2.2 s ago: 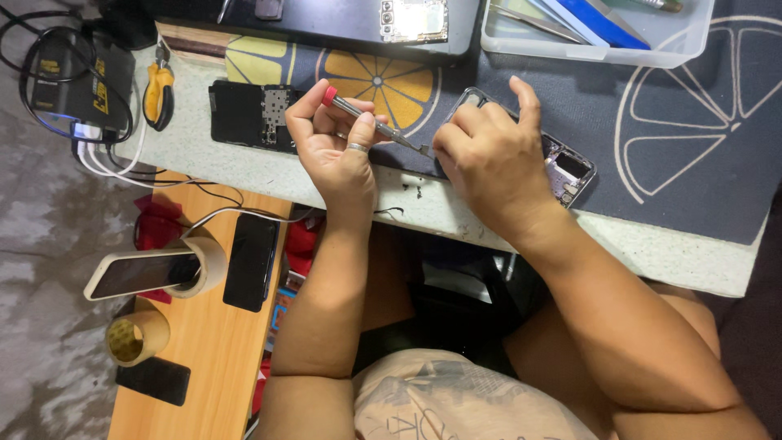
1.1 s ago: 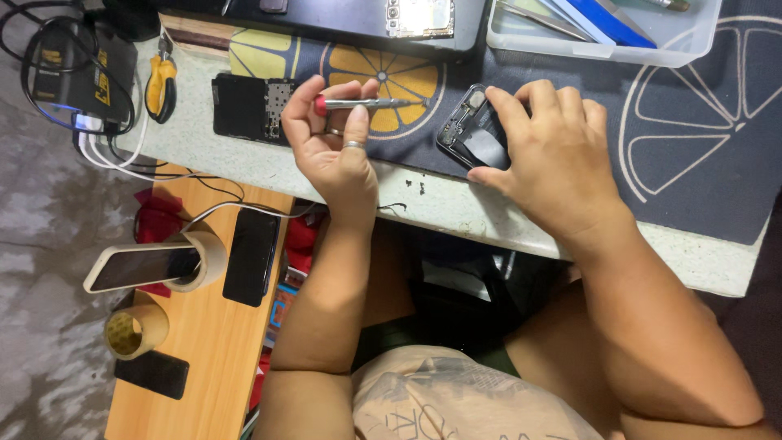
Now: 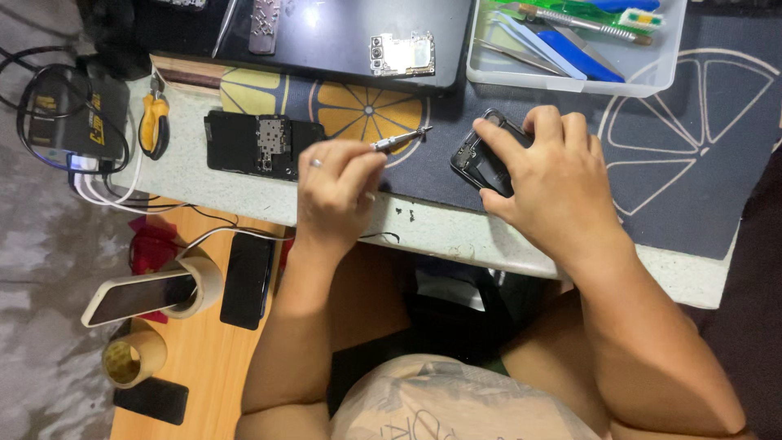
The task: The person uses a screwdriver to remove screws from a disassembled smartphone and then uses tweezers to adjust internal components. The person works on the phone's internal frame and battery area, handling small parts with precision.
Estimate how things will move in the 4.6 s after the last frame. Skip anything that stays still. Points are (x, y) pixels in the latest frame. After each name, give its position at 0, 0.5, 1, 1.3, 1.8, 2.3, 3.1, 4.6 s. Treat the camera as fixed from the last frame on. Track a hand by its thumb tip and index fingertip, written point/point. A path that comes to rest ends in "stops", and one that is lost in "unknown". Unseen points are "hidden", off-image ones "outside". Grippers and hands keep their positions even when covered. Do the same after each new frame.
opened smartphone frame: (499, 163) (481, 168) (474, 169) (473, 170) (472, 171) (467, 174) (476, 172) (466, 169)
thin black antenna cable: (381, 233) (385, 234) (402, 229) (411, 226) (402, 223) stops
left hand: (379, 166)/(379, 158) (394, 241)/(389, 221) (386, 230)/(392, 227) (396, 227)/(401, 225) (396, 200)/(395, 198) (483, 61)/(488, 58) outside (463, 71)/(470, 64)
right hand: (485, 195)/(481, 128) (471, 199)/(462, 144) (466, 210)/(471, 152) (466, 191)/(471, 155) (471, 193)/(470, 156) (473, 191)/(474, 152) (476, 192)/(477, 154) (478, 183)/(443, 154)

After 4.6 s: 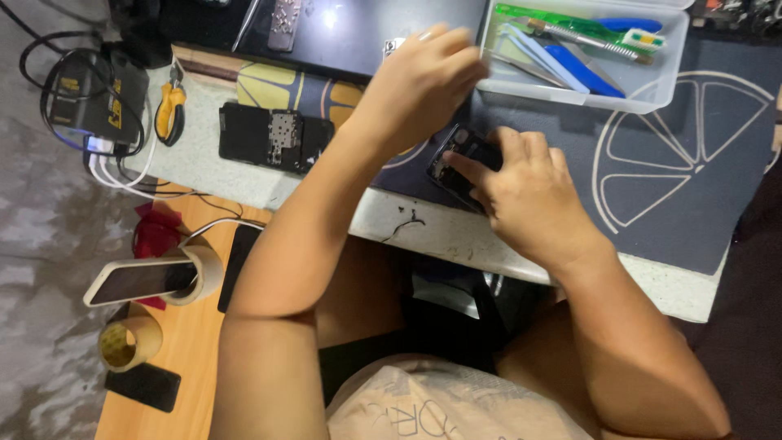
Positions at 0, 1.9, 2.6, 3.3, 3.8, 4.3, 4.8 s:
slim metal tweezers: hidden hidden hidden hidden (372, 200) (384, 222) (390, 225)
left hand: (468, 82)/(474, 75) (519, 5)/(519, 1) (541, 79)/(537, 69) (492, 55)/(490, 53) (394, 188)/(384, 186) (408, 200)/(404, 191) (412, 204)/(411, 196)
right hand: (479, 189)/(446, 159) (476, 190)/(448, 156) (478, 190)/(450, 156) (474, 188)/(449, 153) (457, 195)/(448, 149) stops

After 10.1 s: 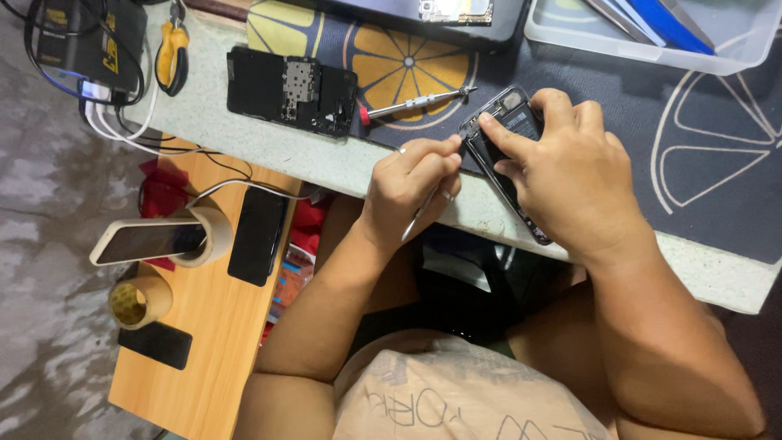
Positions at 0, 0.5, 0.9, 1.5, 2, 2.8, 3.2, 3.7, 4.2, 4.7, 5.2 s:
opened smartphone frame: (508, 160) (510, 161) (510, 161) (510, 164) (511, 161) (502, 149) (503, 162) (504, 171) (499, 185) stops
slim metal tweezers: (428, 199) (428, 194) (427, 197) (426, 201) (431, 193) (404, 188) (409, 188) (424, 192) (429, 195) (434, 188) (432, 184)
left hand: (454, 171)/(448, 166) (454, 170)/(451, 161) (456, 170)/(454, 158) (459, 165)/(451, 162) (458, 170)/(456, 159) (432, 161)/(428, 156) (443, 163)/(436, 155) (453, 165)/(447, 157) (459, 163)/(451, 162) (463, 159)/(455, 158) (462, 159)/(457, 149)
right hand: (500, 167)/(481, 125) (500, 169)/(481, 128) (502, 171)/(482, 127) (504, 172)/(481, 128) (501, 169)/(482, 128) (502, 170)/(464, 126) (494, 168)/(500, 93) (486, 175)/(482, 111) (478, 177)/(491, 108) stops

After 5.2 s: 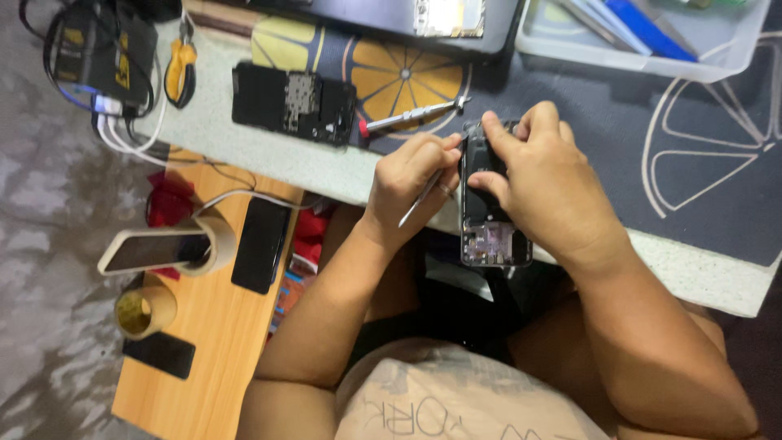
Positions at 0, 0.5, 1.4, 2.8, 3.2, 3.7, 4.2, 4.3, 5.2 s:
slim metal tweezers: (429, 188) (428, 187) (426, 189) (391, 154) (453, 74) (422, 40) outside stops
left hand: (457, 164)/(452, 154) (456, 163)/(448, 156) (459, 163)/(452, 155) (403, 136)/(401, 119) (405, 75)/(412, 69) (386, 8)/outside (419, 109)/(412, 100) (414, 123)/(410, 111) (431, 104)/(409, 69)
right hand: (474, 183)/(486, 117) (473, 182)/(484, 116) (474, 185)/(485, 120) (484, 177)/(455, 132) (472, 172)/(482, 154) (471, 147)/(496, 158) (461, 178)/(487, 131) (461, 178)/(486, 131) (464, 183)/(472, 125)

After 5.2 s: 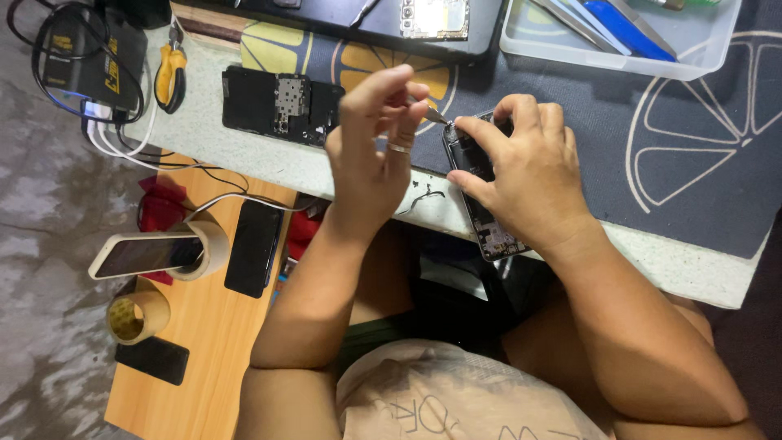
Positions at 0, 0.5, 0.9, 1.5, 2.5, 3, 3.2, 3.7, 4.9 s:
red-capped precision screwdriver: (415, 108) (434, 107) (437, 109) (452, 107) (456, 106) (461, 111) (454, 118) (441, 134) (439, 137)
left hand: (421, 106)/(399, 71) (434, 101)/(423, 69) (436, 101)/(427, 70) (436, 111)/(450, 72) (463, 105)/(454, 70) (456, 113)/(457, 71) (462, 118)/(458, 76) (463, 112)/(457, 73) (455, 121)/(439, 77)
right hand: (455, 183)/(461, 126) (454, 183)/(461, 126) (455, 184)/(462, 125) (454, 184)/(463, 124) (456, 182)/(465, 124) (463, 169)/(465, 128) stops

